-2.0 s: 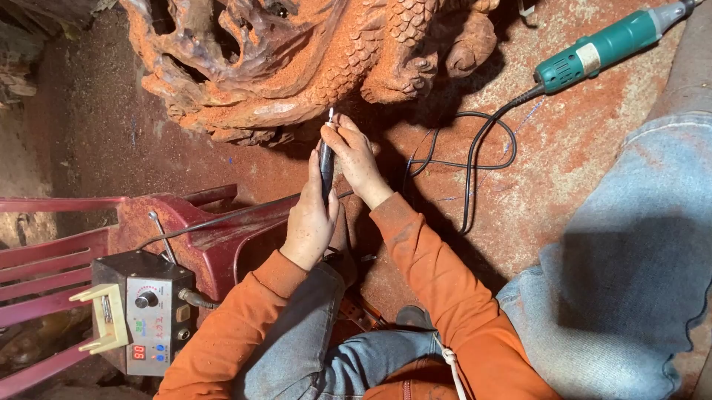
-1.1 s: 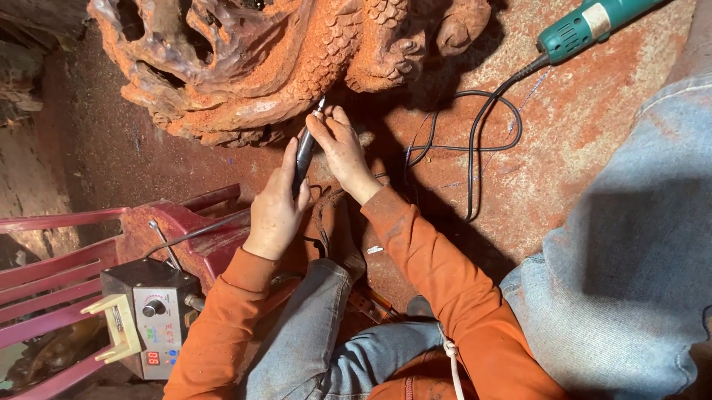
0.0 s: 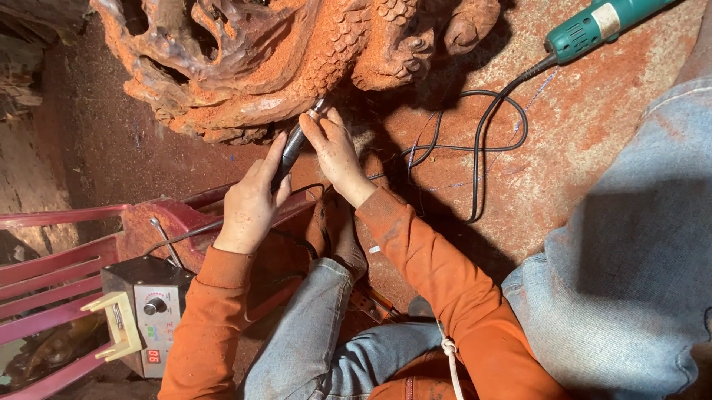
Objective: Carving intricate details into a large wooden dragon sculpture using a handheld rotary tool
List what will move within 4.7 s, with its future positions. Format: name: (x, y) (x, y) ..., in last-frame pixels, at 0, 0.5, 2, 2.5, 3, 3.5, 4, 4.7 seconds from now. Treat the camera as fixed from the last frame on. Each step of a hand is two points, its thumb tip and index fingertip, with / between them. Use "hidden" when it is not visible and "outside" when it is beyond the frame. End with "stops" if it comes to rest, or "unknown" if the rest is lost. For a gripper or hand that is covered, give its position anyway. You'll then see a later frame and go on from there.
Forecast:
black pen-style rotary carving tool: (290, 150) (294, 154) (306, 158) (304, 157) (291, 150) (290, 153) (292, 143) (288, 144)
left hand: (287, 176)/(281, 134) (290, 178)/(282, 139) (311, 189)/(291, 149) (304, 185)/(290, 143) (291, 182)/(277, 139) (281, 188)/(269, 145) (287, 180)/(268, 140) (288, 176)/(266, 140)
right hand: (298, 115)/(305, 126) (295, 123)/(302, 140) (301, 124)/(309, 114) (301, 125)/(305, 137) (297, 112)/(305, 124) (298, 119)/(311, 118) (288, 102)/(306, 106) (287, 106)/(298, 118)

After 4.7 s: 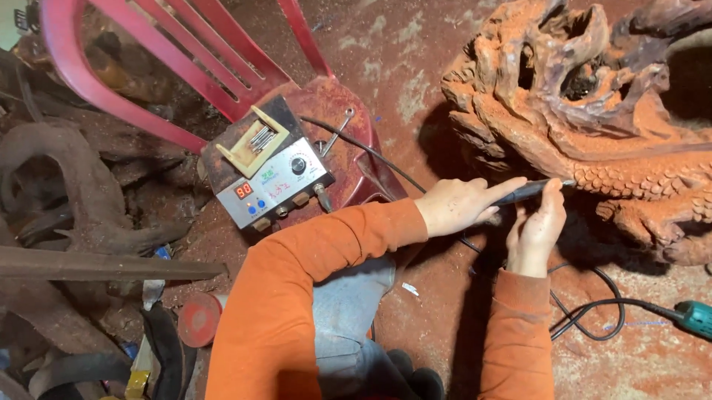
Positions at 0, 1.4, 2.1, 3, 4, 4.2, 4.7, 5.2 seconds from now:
black pen-style rotary carving tool: (522, 193) (516, 201) (519, 201) (521, 207) (521, 208) (516, 209) (529, 218) (525, 218)
left hand: (491, 208)/(518, 176) (491, 217)/(518, 191) (495, 220)/(522, 191) (502, 229)/(523, 193) (497, 226)/(522, 196) (493, 226)/(518, 197) (503, 242)/(528, 204) (502, 243)/(525, 205)
right hand: (562, 178)/(545, 186) (553, 189)/(548, 191) (554, 189)/(545, 192) (561, 188)/(546, 196) (553, 195)/(542, 196) (555, 198)/(540, 199) (567, 199)/(554, 195) (561, 198)/(549, 196)

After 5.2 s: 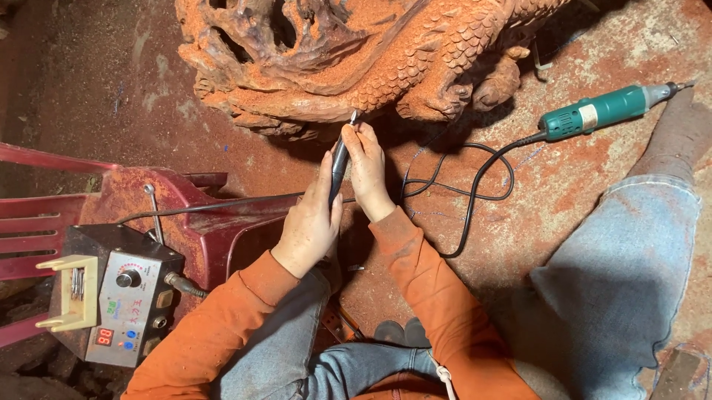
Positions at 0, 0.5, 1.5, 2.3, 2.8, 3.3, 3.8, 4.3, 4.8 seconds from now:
black pen-style rotary carving tool: (338, 163) (337, 166) (331, 163) (319, 152) (317, 158) (333, 164) stops
left hand: (337, 198)/(327, 154) (337, 201)/(326, 158) (324, 189)/(320, 151) (312, 174)/(315, 141) (313, 184)/(310, 151) (333, 193)/(326, 156) stops
right hand: (347, 127)/(346, 129) (342, 130)/(338, 133) (340, 131)/(327, 147) (340, 127)/(325, 143) (325, 130)/(314, 137) (342, 135)/(326, 147) (343, 134)/(326, 147) (335, 133)/(326, 136) (341, 132)/(326, 149)

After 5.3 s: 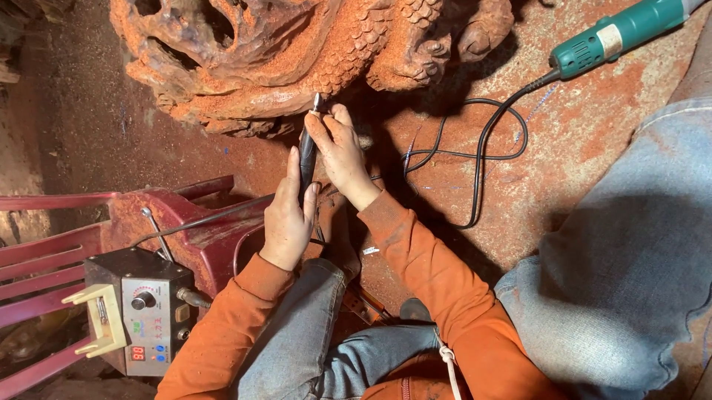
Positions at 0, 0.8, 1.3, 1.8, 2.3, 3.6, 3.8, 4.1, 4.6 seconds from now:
black pen-style rotary carving tool: (307, 156) (288, 155) (283, 152) (288, 154) (293, 157) (302, 158) (306, 162) (315, 159) (315, 160)
left hand: (314, 187)/(294, 150) (290, 189)/(275, 145) (281, 182)/(268, 139) (288, 191)/(272, 148) (295, 194)/(279, 153) (302, 192)/(289, 150) (310, 196)/(292, 158) (321, 196)/(300, 155) (321, 197)/(302, 157)
right hand: (305, 120)/(305, 137) (301, 113)/(292, 132) (300, 106)/(291, 126) (297, 111)/(294, 129) (299, 118)/(292, 126) (316, 118)/(300, 120) (309, 127)/(297, 142) (312, 122)/(304, 144) (311, 125)/(305, 138)

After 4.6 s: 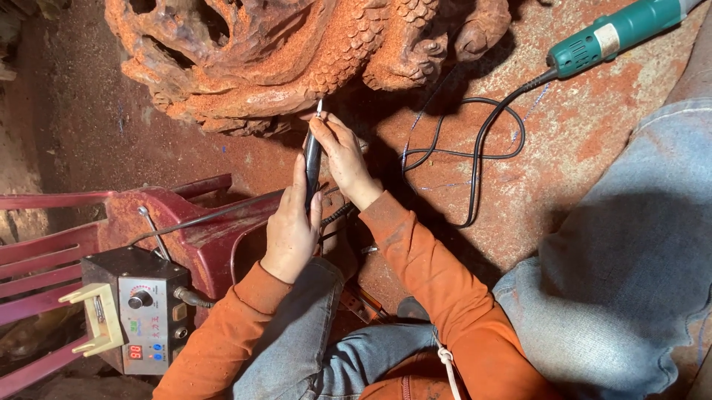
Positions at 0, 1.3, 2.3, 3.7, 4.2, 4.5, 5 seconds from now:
left hand: (319, 196)/(300, 155) (305, 188)/(293, 152) (309, 189)/(295, 151) (312, 198)/(290, 159) (316, 196)/(294, 158) stops
right hand: (309, 124)/(302, 137) (306, 124)/(304, 137) (303, 123)/(304, 135) (298, 125)/(302, 116) (301, 127)/(298, 130) (302, 125)/(301, 127) (308, 124)/(303, 133)

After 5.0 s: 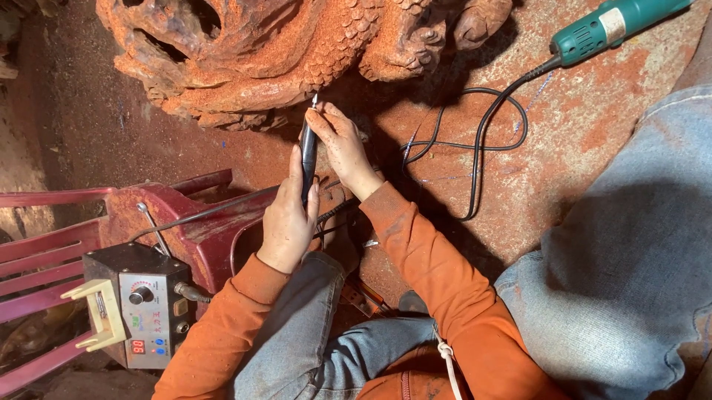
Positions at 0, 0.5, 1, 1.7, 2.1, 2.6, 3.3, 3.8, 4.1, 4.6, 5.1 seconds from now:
black pen-style rotary carving tool: (308, 152) (292, 148) (285, 144) (284, 148) (298, 152) (292, 154) (278, 145) (280, 145) (278, 143) (275, 145) (263, 147)
left hand: (315, 188)/(296, 148) (290, 177)/(284, 139) (279, 174)/(276, 135) (279, 176)/(275, 139) (299, 184)/(286, 147) (293, 184)/(282, 148) (275, 174)/(267, 137) (276, 176)/(269, 138) (273, 174)/(268, 136) (270, 176)/(263, 137) (254, 179)/(250, 137)
right hand: (304, 117)/(301, 126) (294, 113)/(293, 117) (297, 110)/(290, 128) (295, 113)/(289, 126) (297, 118)/(291, 118) (294, 118)/(288, 132) (294, 112)/(286, 122) (295, 113)/(286, 124) (294, 112)/(285, 123) (290, 106)/(281, 123) (286, 111)/(272, 118)

